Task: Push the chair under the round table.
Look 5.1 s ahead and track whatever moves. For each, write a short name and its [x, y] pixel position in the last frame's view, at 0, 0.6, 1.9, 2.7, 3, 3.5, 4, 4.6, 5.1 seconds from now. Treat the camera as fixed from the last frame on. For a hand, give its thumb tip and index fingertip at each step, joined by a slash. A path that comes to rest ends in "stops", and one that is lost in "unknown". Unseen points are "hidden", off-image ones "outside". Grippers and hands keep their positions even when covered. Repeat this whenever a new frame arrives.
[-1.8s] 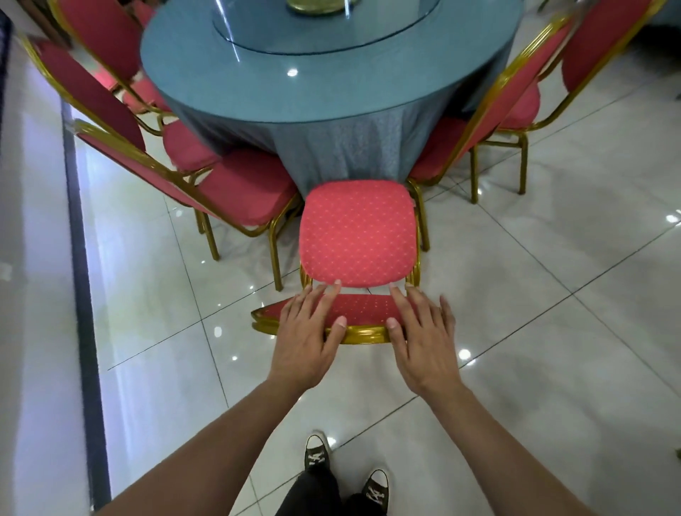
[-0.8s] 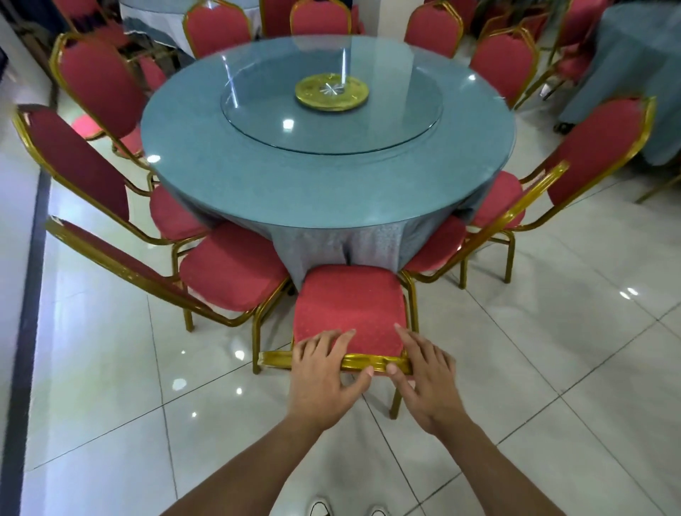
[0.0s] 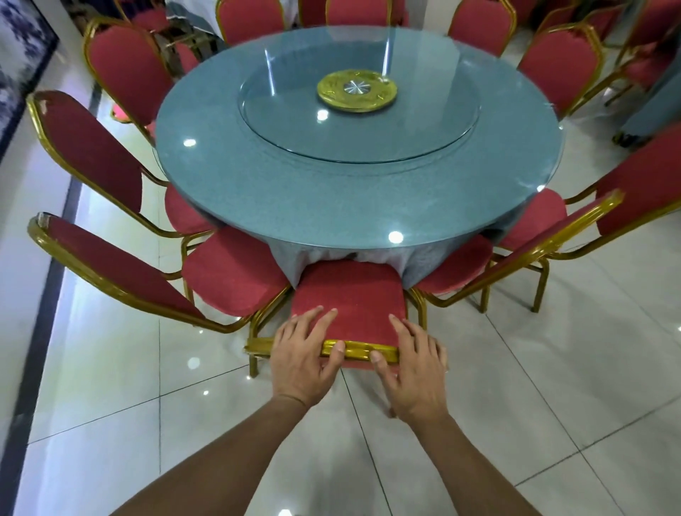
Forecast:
left hand: [339, 335]/[332, 310] [350, 341]/[344, 316] [366, 248]/[366, 227] [545, 108]/[501, 96] outside/[651, 63] outside outside outside outside
right hand: [376, 345]/[392, 316] [388, 347]/[398, 322] [401, 246]/[411, 214] [670, 84]/[619, 50] outside outside outside outside outside

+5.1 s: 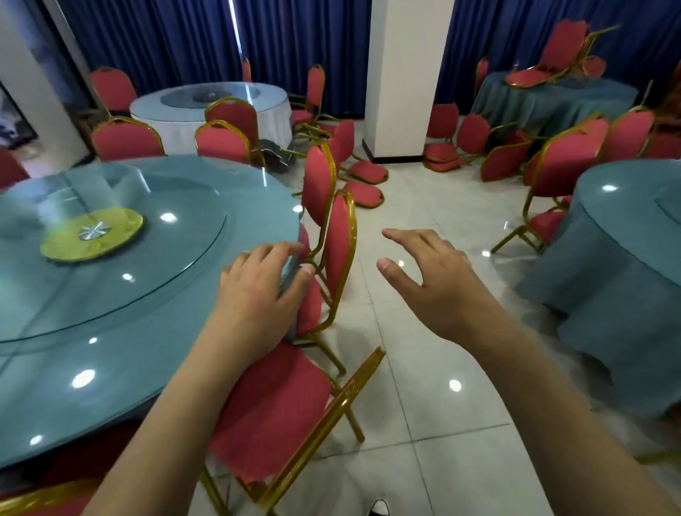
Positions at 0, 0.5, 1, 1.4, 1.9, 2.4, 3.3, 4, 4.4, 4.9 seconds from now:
left hand: [315, 259]/[310, 244] [429, 154]/[414, 151] [470, 122]/[454, 123] [444, 98]/[433, 97] [423, 78]/[416, 77] [392, 68]/[386, 68] [311, 60]/[306, 62] [258, 62]/[255, 64] [236, 67]/[234, 70] [216, 86]/[215, 90]
right hand: [388, 249]/[389, 223] [472, 152]/[466, 141] [482, 114]/[474, 108] [453, 96]/[445, 91] [435, 74]/[429, 71] [398, 63]/[392, 62] [317, 57]/[313, 56] [267, 62]/[264, 63] [247, 67]/[245, 69] [233, 89]/[234, 90]

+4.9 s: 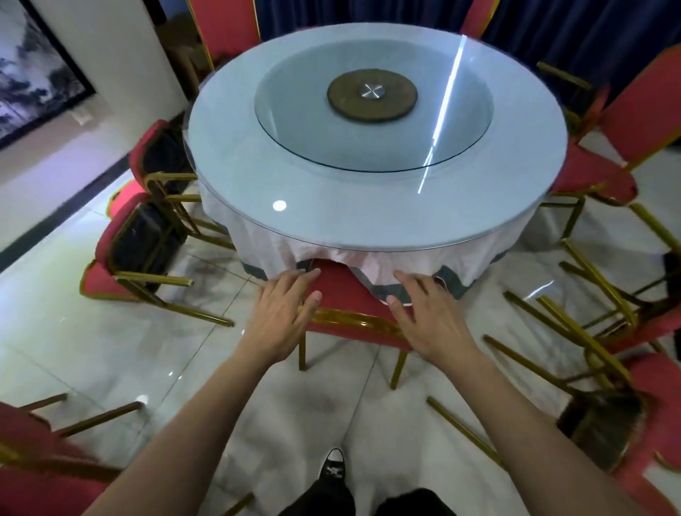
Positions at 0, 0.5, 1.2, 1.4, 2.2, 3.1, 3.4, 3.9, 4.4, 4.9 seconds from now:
red chair with gold frame: [349, 309] [348, 311] [332, 309] [328, 308] [327, 300] stops
left hand: [316, 289]/[315, 271] [315, 294]/[318, 274] [287, 293]/[285, 266] [274, 287]/[276, 263] [297, 267]/[300, 242] outside outside unknown
right hand: [391, 295]/[399, 271] [391, 300]/[392, 293] [364, 287]/[368, 282] [352, 285]/[358, 280] [350, 275]/[364, 247] outside outside unknown

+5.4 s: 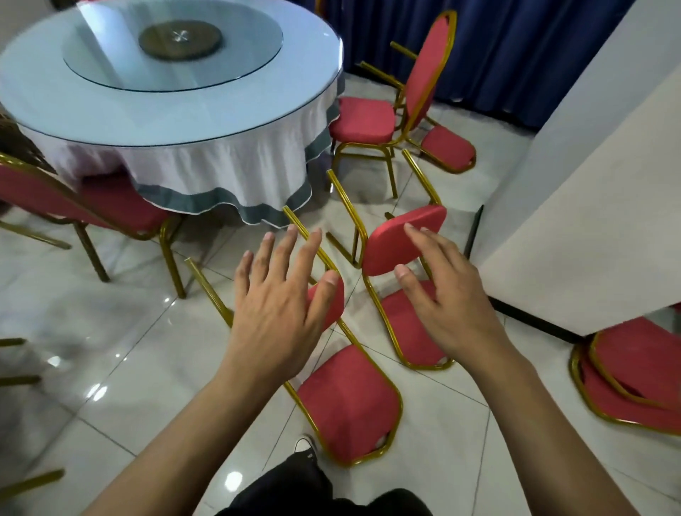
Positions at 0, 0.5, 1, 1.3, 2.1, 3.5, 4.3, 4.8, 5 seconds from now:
red chair with gold frame: [325, 351] [325, 351] [325, 351] [325, 351] [330, 369] [345, 372] [322, 302] [287, 269] [278, 258]
left hand: [327, 271]/[315, 229] [364, 325]/[333, 290] [409, 418]/[381, 393] [395, 426]/[375, 409] [363, 433]/[339, 419] [380, 463]/[352, 446] [339, 335]/[315, 330] [315, 293]/[287, 269] [303, 271]/[276, 251]
right hand: [403, 265]/[412, 225] [425, 286]/[421, 248] [455, 381]/[441, 353] [421, 400]/[412, 379] [382, 410]/[382, 385] [420, 408]/[417, 387] [366, 326]/[351, 309] [343, 282]/[334, 270] [334, 260]/[331, 250]

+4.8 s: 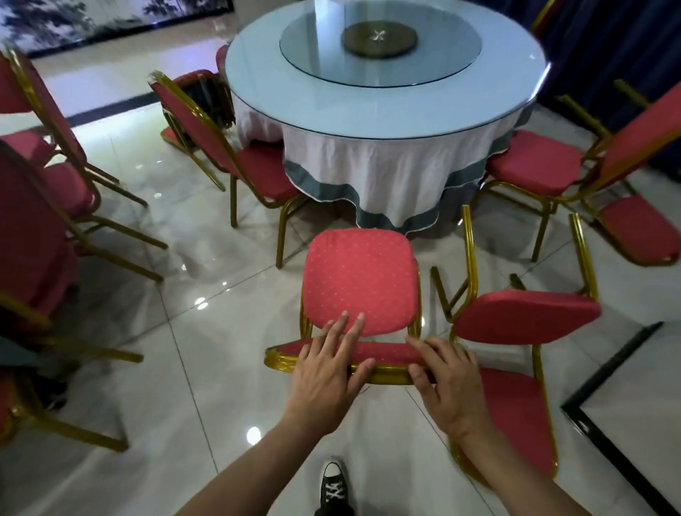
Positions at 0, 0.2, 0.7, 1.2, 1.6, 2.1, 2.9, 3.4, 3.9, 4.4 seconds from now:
red chair with gold frame: [359, 306] [357, 293] [365, 273] [366, 242] [365, 215] [360, 189] [355, 177] [349, 176] stops
left hand: [371, 357]/[356, 311] [371, 323]/[355, 284] [362, 271]/[355, 244] [355, 218]/[347, 203] [354, 173]/[347, 165] [340, 135]/[337, 132] [335, 112]/[331, 109] [328, 107]/[325, 105] [335, 88]/[336, 84] [403, 82]/[406, 80]
right hand: [414, 357]/[411, 333] [415, 325]/[419, 307] [415, 279]/[415, 271] [402, 231]/[403, 232] [397, 184]/[399, 188] [378, 147]/[383, 151] [371, 120]/[376, 123] [363, 116]/[369, 117] [367, 98]/[379, 93] [423, 93]/[442, 84]

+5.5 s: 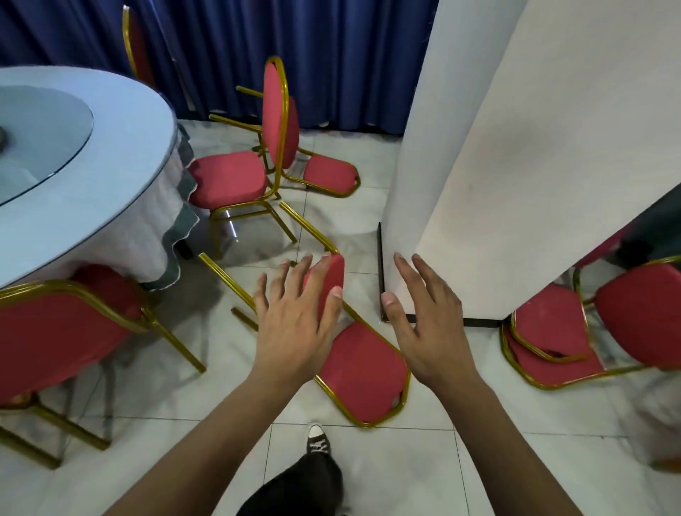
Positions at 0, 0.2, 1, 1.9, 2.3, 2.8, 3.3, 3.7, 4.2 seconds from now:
red chair with gold frame: [343, 332] [343, 332] [343, 332] [343, 332] [343, 332] [343, 332] [336, 337] [338, 339] [363, 337]
left hand: [336, 285]/[326, 252] [363, 253]/[349, 224] [378, 190]/[353, 177] [430, 317]/[407, 311] [397, 358]/[381, 351] [381, 380]/[360, 379] [375, 392]/[352, 387] [373, 398]/[349, 395] [406, 392]/[380, 394]
right hand: [393, 290]/[399, 254] [407, 258]/[410, 226] [412, 181]/[400, 162] [436, 288]/[420, 275] [407, 334]/[396, 323] [392, 360]/[383, 346] [391, 368]/[384, 348] [397, 369]/[389, 351] [429, 351]/[417, 337]

